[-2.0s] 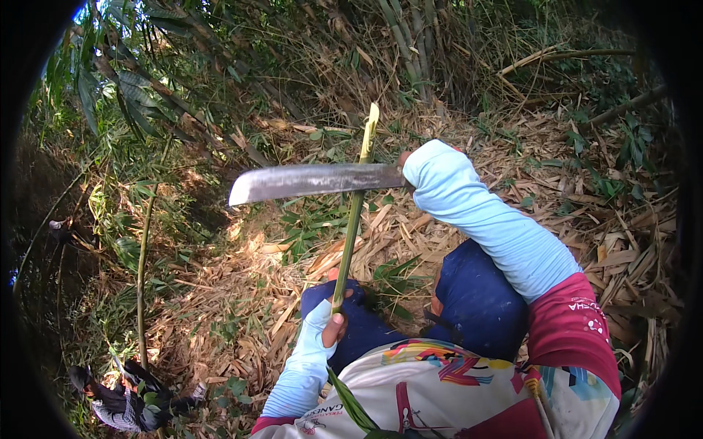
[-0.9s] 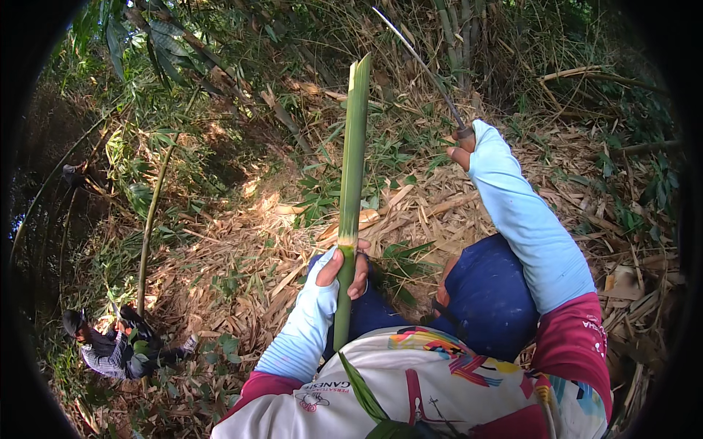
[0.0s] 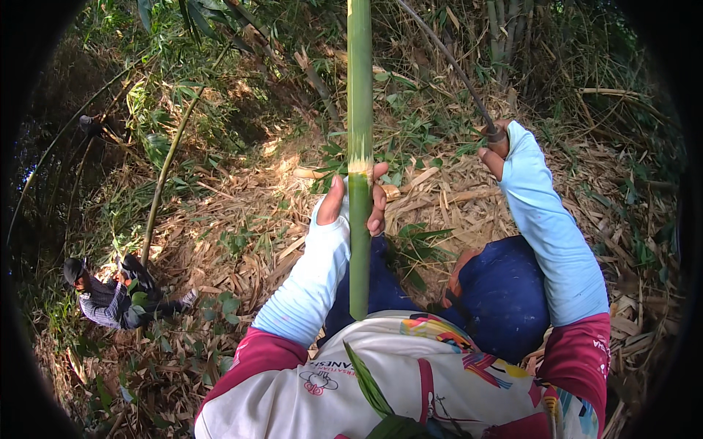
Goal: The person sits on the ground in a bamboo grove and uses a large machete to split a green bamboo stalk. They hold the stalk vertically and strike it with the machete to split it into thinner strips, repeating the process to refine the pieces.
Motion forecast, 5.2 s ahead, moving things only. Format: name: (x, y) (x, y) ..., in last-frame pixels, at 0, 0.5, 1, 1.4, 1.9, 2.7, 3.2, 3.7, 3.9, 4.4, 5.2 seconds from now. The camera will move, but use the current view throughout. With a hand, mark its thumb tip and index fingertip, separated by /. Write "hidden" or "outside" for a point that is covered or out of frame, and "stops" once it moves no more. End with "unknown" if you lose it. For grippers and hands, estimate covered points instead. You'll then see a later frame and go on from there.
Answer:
machete: (457, 69) (465, 76) (459, 82) (437, 77) (400, 94) (362, 232) (362, 240) (367, 246) (370, 246) (371, 238) (368, 236)
split green bamboo strip: (360, 154) (360, 161) (361, 162) (362, 161) (365, 165) (409, 168) (421, 168) (426, 169) (431, 169) (432, 166) (438, 164)
left hand: (329, 172)/(381, 167) (334, 173)/(385, 165) (335, 180)/(386, 169) (334, 182)/(385, 172) (340, 186)/(380, 197) (398, 231)/(420, 248) (447, 251)/(414, 188) (450, 249)/(425, 198) (458, 249)/(431, 201) (459, 245)/(429, 194) (466, 243)/(437, 200)
right hand: (482, 154)/(489, 136) (486, 152)/(491, 133) (485, 155)/(488, 136) (483, 161)/(486, 142) (473, 170)/(476, 148) (447, 201)/(450, 195) (453, 202)/(458, 198) (461, 206)/(468, 205) (466, 206)/(474, 205) stops

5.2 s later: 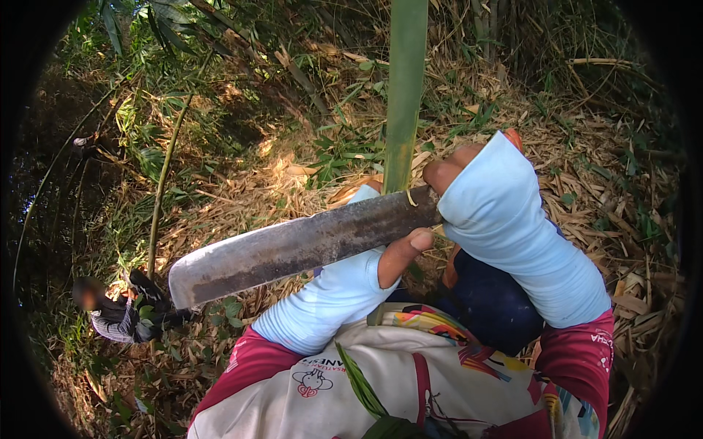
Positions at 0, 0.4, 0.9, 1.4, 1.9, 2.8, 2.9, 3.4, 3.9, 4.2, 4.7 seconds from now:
machete: (335, 236) (333, 240) (341, 246) (335, 241) (333, 238) (342, 215) (341, 217) (349, 210) (349, 183) (356, 180) (391, 102)
split green bamboo strip: (400, 154) (399, 151) (407, 155) (407, 153) (409, 152) (406, 148) (404, 148) (414, 148) (419, 138) (419, 137) (395, 173)
left hand: (435, 238)/(407, 191) (435, 239)/(404, 179) (437, 240)/(408, 191) (437, 242)/(411, 186) (442, 230)/(412, 173) (440, 220)/(420, 166) (439, 222)/(417, 166) (439, 215)/(412, 165) (432, 197)/(417, 179) (422, 200)/(410, 185) (397, 223)/(380, 216)
right hand: (440, 197)/(445, 190) (438, 202)/(441, 194) (444, 200)/(447, 193) (442, 196)/(444, 187) (442, 195)/(441, 185) (435, 185)/(439, 176) (434, 186)/(439, 177) (441, 183)/(452, 172) (448, 169)/(454, 159) (453, 167)/(450, 153) (479, 144)/(476, 124)

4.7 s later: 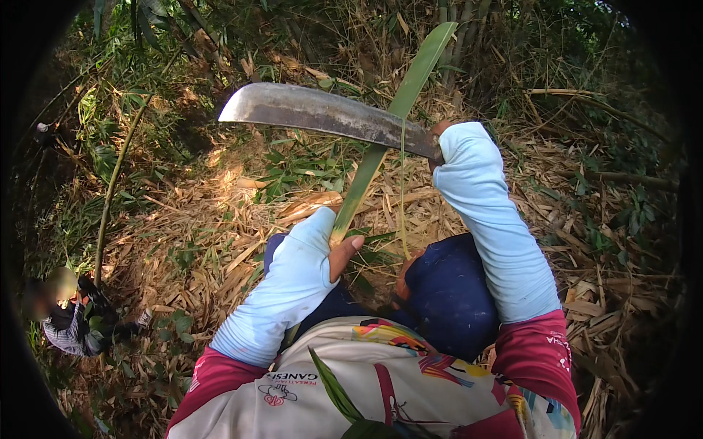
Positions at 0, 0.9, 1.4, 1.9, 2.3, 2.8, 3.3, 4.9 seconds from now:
machete: (357, 122) (416, 84) (367, 85) (289, 226) (288, 239) (292, 243) (292, 242) (295, 218)
split green bamboo strip: (358, 190) (301, 213) (308, 207) (327, 178) (332, 184) (348, 186) (344, 189) (354, 170)
left hand: (359, 238)/(341, 231) (301, 287)/(299, 279) (322, 251)/(321, 217) (362, 236)/(346, 174) (371, 241)/(349, 175) (376, 238)/(358, 196) (373, 244)/(355, 203) (375, 223)/(350, 191)
right hand: (438, 166)/(435, 148) (456, 127)/(458, 124) (405, 157)/(416, 144) (379, 209)/(370, 195) (372, 212)/(370, 197) (378, 212)/(381, 193) (379, 214)/(375, 202) (382, 206)/(383, 192)

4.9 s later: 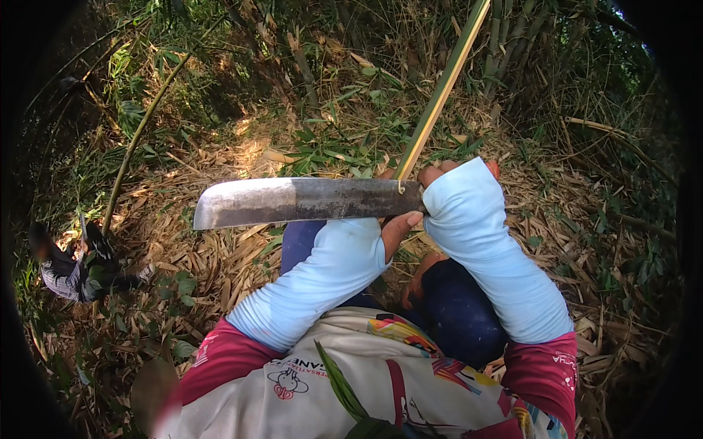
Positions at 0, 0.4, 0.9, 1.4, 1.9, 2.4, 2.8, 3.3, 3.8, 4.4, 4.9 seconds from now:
machete: (335, 199) (340, 175) (376, 120) (398, 117) (495, 105) (405, 99) (331, 193) (337, 197) (374, 130) (414, 97) (489, 83)
split green bamboo strip: (406, 162) (407, 149) (375, 195) (360, 206) (340, 209) (344, 205) (368, 177) (372, 178) (374, 196) (369, 209) (360, 214)
left hand: (419, 219)/(397, 182) (413, 204)/(394, 193) (379, 223)/(354, 227) (345, 249)/(327, 255) (328, 250)/(327, 251) (353, 227)/(356, 217) (374, 217)/(370, 206) (372, 224)/(369, 196) (375, 231)/(369, 212) (354, 269)/(353, 248) (338, 277)/(347, 264)
right hand: (425, 203)/(429, 190) (430, 187)/(431, 176) (463, 165)/(459, 144) (469, 156)/(466, 144) (510, 142)/(514, 150) (441, 170)/(449, 158) (409, 215)/(407, 208) (417, 205)/(407, 195) (449, 174)/(441, 161) (479, 154)/(478, 144) (501, 146)/(508, 140)

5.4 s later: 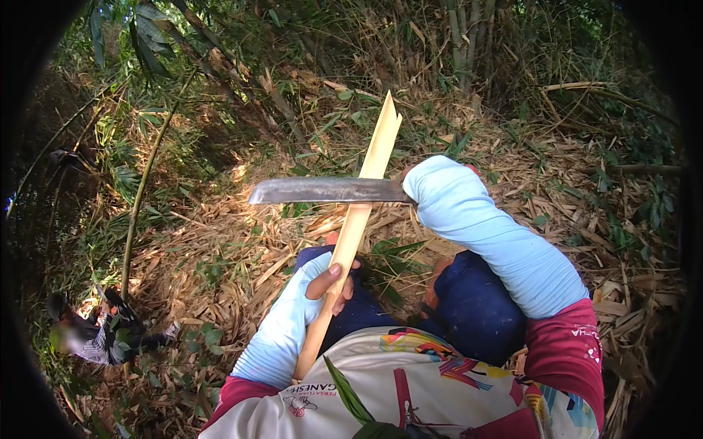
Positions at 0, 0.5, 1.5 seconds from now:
machete: (349, 191) (430, 68) (486, 67)
split green bamboo strip: (350, 236) (357, 223) (377, 230)
left hand: (340, 263)/(358, 263) (351, 273)/(348, 251) (367, 282)/(358, 256)
right hand: (432, 205)/(427, 196) (415, 153)/(424, 147) (442, 133)/(455, 126)

